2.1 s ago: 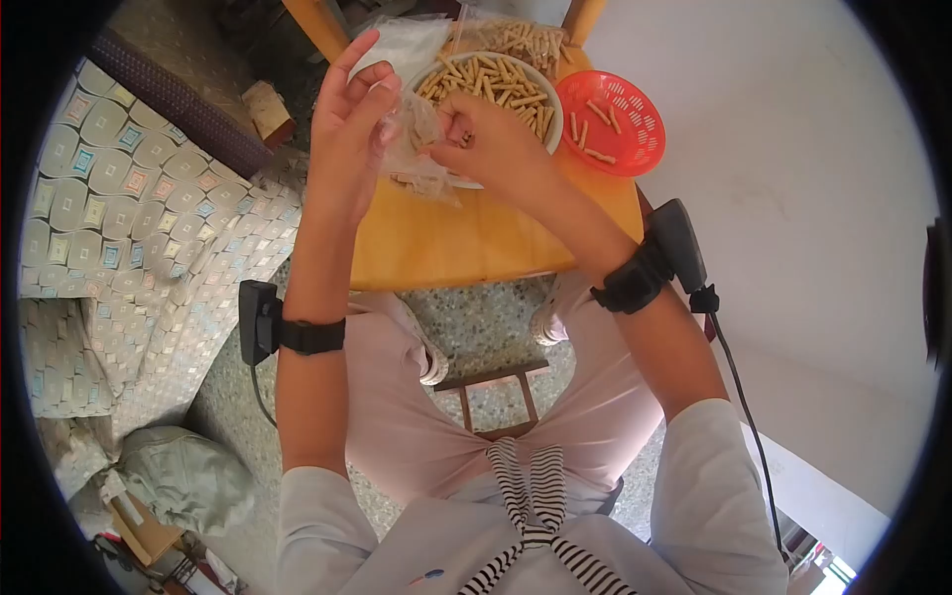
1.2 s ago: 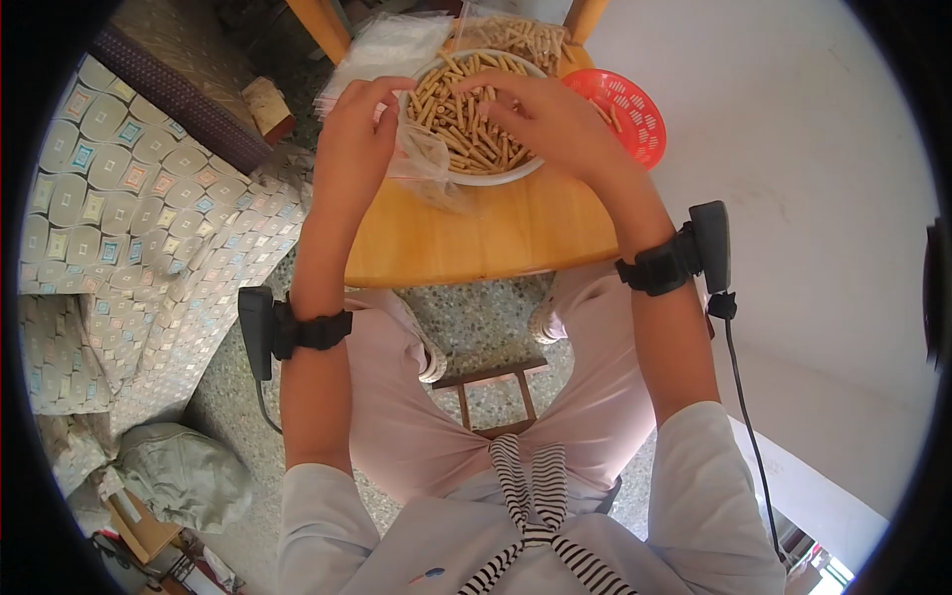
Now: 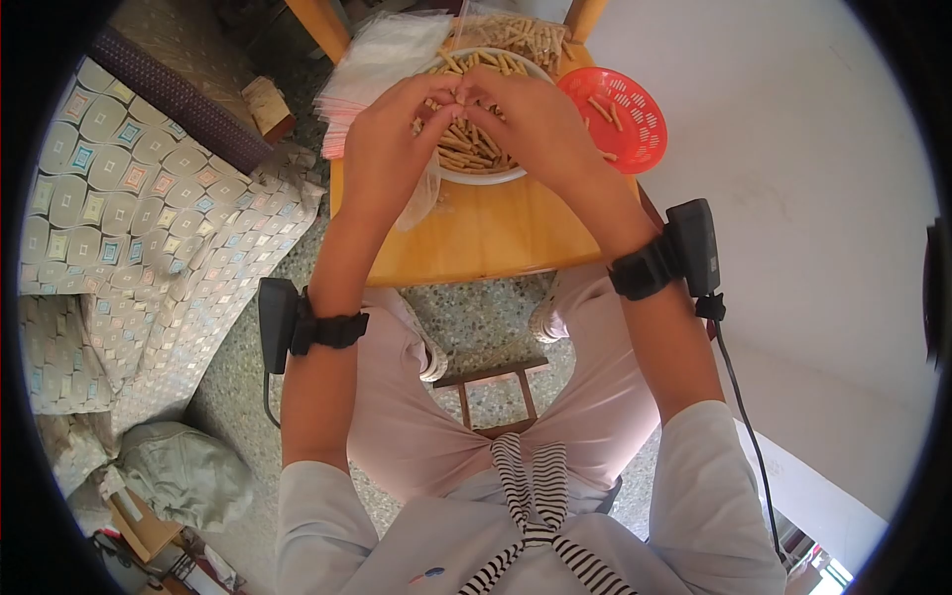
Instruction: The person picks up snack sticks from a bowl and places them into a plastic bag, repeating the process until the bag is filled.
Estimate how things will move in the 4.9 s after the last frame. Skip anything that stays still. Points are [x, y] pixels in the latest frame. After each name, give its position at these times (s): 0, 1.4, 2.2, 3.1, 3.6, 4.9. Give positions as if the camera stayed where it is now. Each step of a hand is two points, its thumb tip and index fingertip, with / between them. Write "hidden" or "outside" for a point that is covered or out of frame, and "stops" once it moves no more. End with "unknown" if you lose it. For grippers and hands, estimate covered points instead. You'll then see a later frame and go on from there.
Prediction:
clear zip bag partly filled with snack sticks: [421, 190] [421, 191] [419, 183] [416, 154] [437, 168] [439, 170]
tan snack stick: [458, 101] [434, 100] hidden hidden hidden hidden
tan snack stick: hidden hidden hidden hidden [488, 133] [446, 90]
left hand: [457, 114]/[457, 89] [450, 110]/[445, 81] [414, 140]/[416, 110] [383, 86]/[400, 64] [428, 117]/[401, 118] [448, 99]/[448, 70]
right hand: [463, 111]/[466, 97] [443, 117]/[436, 81] [419, 186]/[414, 182] [444, 135]/[447, 117] [502, 145]/[487, 127] [453, 98]/[452, 80]

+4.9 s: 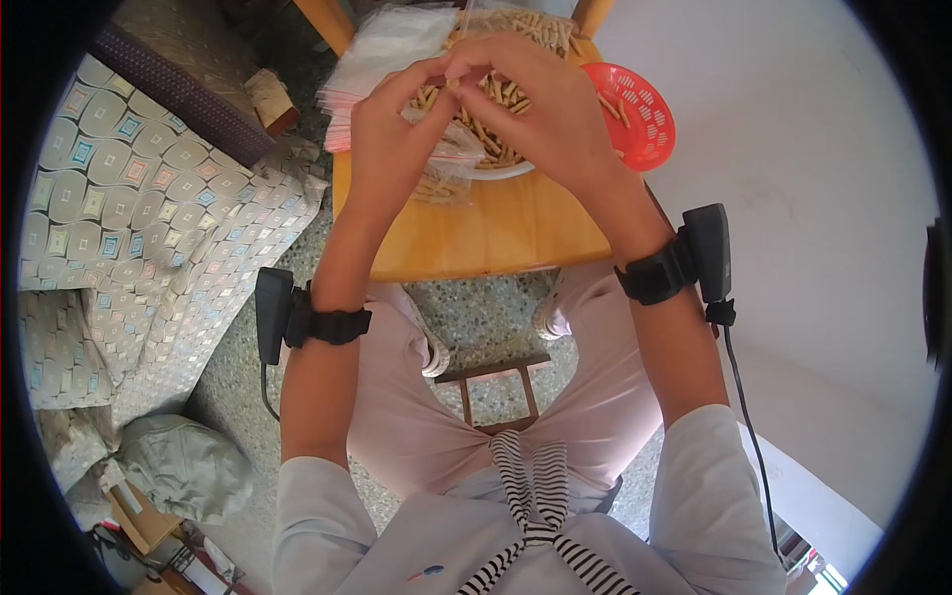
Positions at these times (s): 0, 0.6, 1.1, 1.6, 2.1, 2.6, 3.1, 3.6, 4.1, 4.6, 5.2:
tan snack stick: [451, 83] [473, 83] [451, 109] hidden hidden hidden hidden hidden hidden hidden hidden
tan snack stick: hidden hidden hidden hidden hidden hidden [464, 125] [453, 80] [457, 80] [457, 83] [443, 75]
left hand: [452, 93]/[453, 64] [463, 96]/[466, 73] [434, 106]/[441, 90] [438, 99]/[439, 86] [440, 95]/[438, 91] [448, 98]/[440, 94] [449, 98]/[447, 95] [452, 97]/[434, 71] [454, 91]/[447, 77] [464, 97]/[457, 75] [457, 89]/[445, 83]
right hand: [457, 92]/[457, 74] [472, 83]/[478, 65] [458, 121]/[463, 104] [484, 132]/[487, 124] [508, 138]/[490, 115] [501, 131]/[478, 118] [473, 137]/[475, 126] [455, 91]/[460, 81] [460, 84]/[475, 71] [457, 91]/[475, 77] [451, 91]/[462, 82]

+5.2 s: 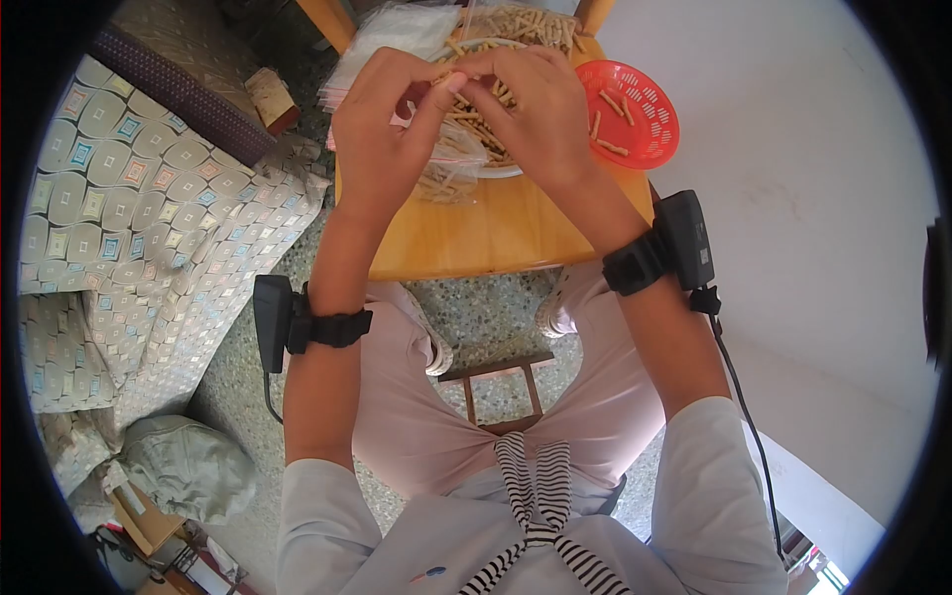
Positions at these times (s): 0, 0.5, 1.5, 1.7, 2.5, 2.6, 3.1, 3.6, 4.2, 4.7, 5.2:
tan snack stick: [448, 71] [456, 72] [626, 136] stops
tan snack stick: hidden hidden hidden hidden [489, 103] [483, 101] [492, 90] [461, 74] [446, 116] hidden hidden
left hand: [462, 86]/[450, 80] [448, 79]/[443, 61] [472, 107]/[464, 83] [471, 100]/[462, 78] [463, 100]/[458, 80] [468, 102]/[459, 77] [484, 100]/[484, 78] [459, 87]/[453, 72] [416, 105]/[416, 90] [413, 80]/[417, 73] [425, 83]/[426, 73]
right hand: [456, 88]/[467, 79] [459, 84]/[457, 62] [626, 71]/[634, 83] [599, 80]/[602, 87] [502, 124]/[501, 106] [495, 113]/[493, 99] [482, 90]/[477, 73] [483, 79]/[473, 62] [464, 127]/[472, 108] [518, 129]/[500, 115] [506, 119]/[482, 73]

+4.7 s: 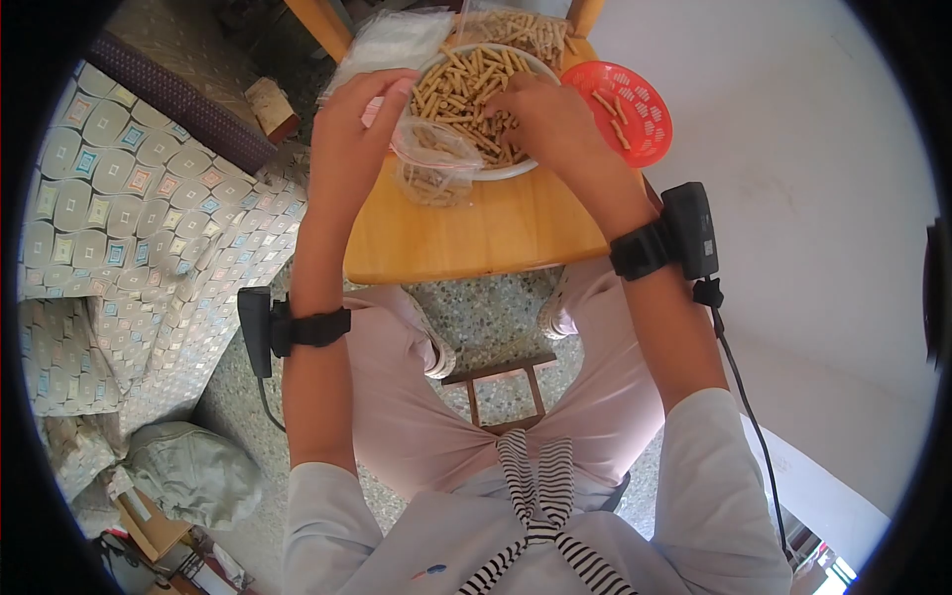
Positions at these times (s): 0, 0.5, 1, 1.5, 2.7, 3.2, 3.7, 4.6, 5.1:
tan snack stick: hidden hidden [460, 84] [458, 90] [451, 97] [448, 75] [440, 131] [437, 153] hidden
tan snack stick: hidden hidden hidden hidden hidden hidden hidden [523, 91] [503, 74]
left hand: [406, 87]/[411, 79] [419, 89]/[419, 79] [451, 105]/[444, 83] [461, 109]/[452, 88] [450, 105]/[447, 85] [431, 92]/[428, 73] [407, 124]/[411, 105] [410, 154]/[406, 144] [395, 134]/[389, 124]
right hand: [512, 131]/[494, 118] [500, 122]/[476, 77] [478, 88]/[471, 69] [466, 95]/[463, 82] [460, 103]/[460, 85] [458, 94]/[473, 78] [471, 141]/[490, 135] [528, 103]/[522, 87] [516, 76]/[519, 68]

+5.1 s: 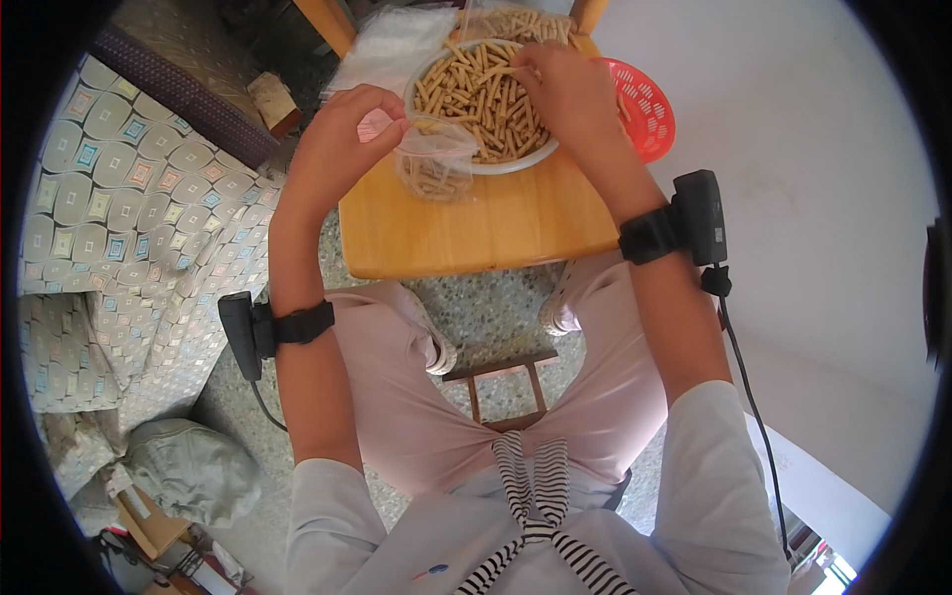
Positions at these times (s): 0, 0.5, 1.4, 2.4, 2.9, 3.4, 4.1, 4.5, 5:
tan snack stick: [509, 70] [449, 93] [430, 91] hidden hidden hidden hidden hidden hidden
tan snack stick: hidden hidden hidden hidden [488, 122] [483, 106] [452, 83] [482, 99] [455, 91]
left hand: [400, 128]/[394, 118] [437, 111]/[429, 89] [414, 103]/[405, 86] [432, 116]/[429, 107] [438, 120]/[433, 110] [451, 125]/[444, 115] [435, 96]/[436, 82] [480, 105]/[471, 88] [456, 90]/[439, 81]
right hand: [521, 72]/[524, 64] [462, 94]/[461, 78] [452, 97]/[454, 83] [489, 107]/[483, 93] [510, 119]/[508, 107] [506, 103]/[500, 96] [468, 89]/[473, 83] [461, 112]/[462, 97] [456, 105]/[455, 85]

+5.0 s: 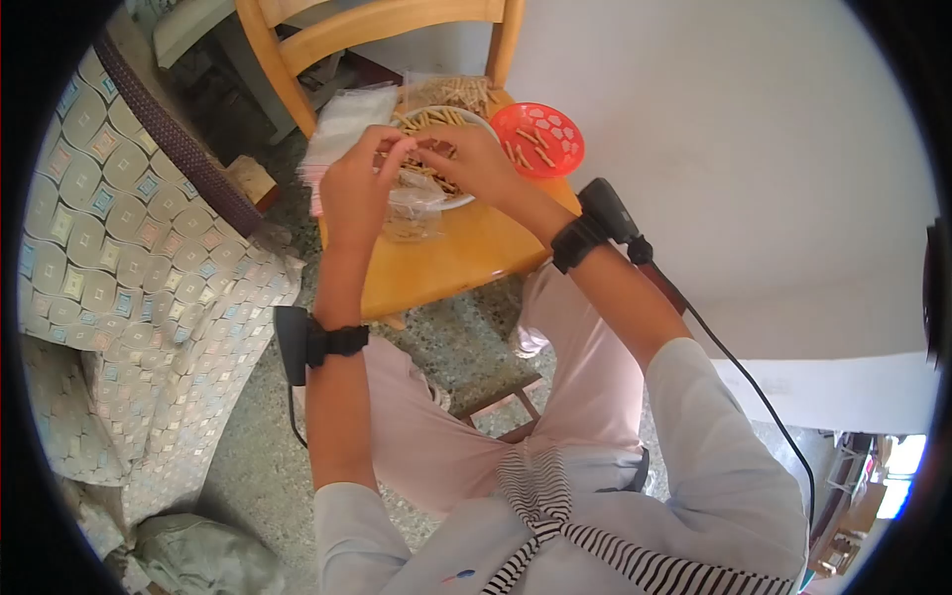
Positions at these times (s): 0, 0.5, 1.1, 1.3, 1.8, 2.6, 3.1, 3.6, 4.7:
tan snack stick: [412, 146] [402, 124] [412, 110] [419, 108] [401, 122] [421, 103] [404, 115] [407, 186] [409, 181]
left hand: [414, 143]/[400, 139] [392, 137]/[381, 135] [400, 124]/[389, 124] [405, 127]/[397, 128] [397, 127]/[388, 116] [411, 118]/[405, 110] [391, 130]/[390, 120] [399, 187]/[399, 185] [409, 174]/[405, 172]
right hand: [413, 157]/[410, 143] [417, 122]/[407, 116] [426, 102]/[414, 95] [436, 100]/[422, 91] [415, 130]/[410, 123] [435, 107]/[435, 96] [408, 125]/[407, 107] [420, 182]/[424, 176] [427, 165]/[430, 167]

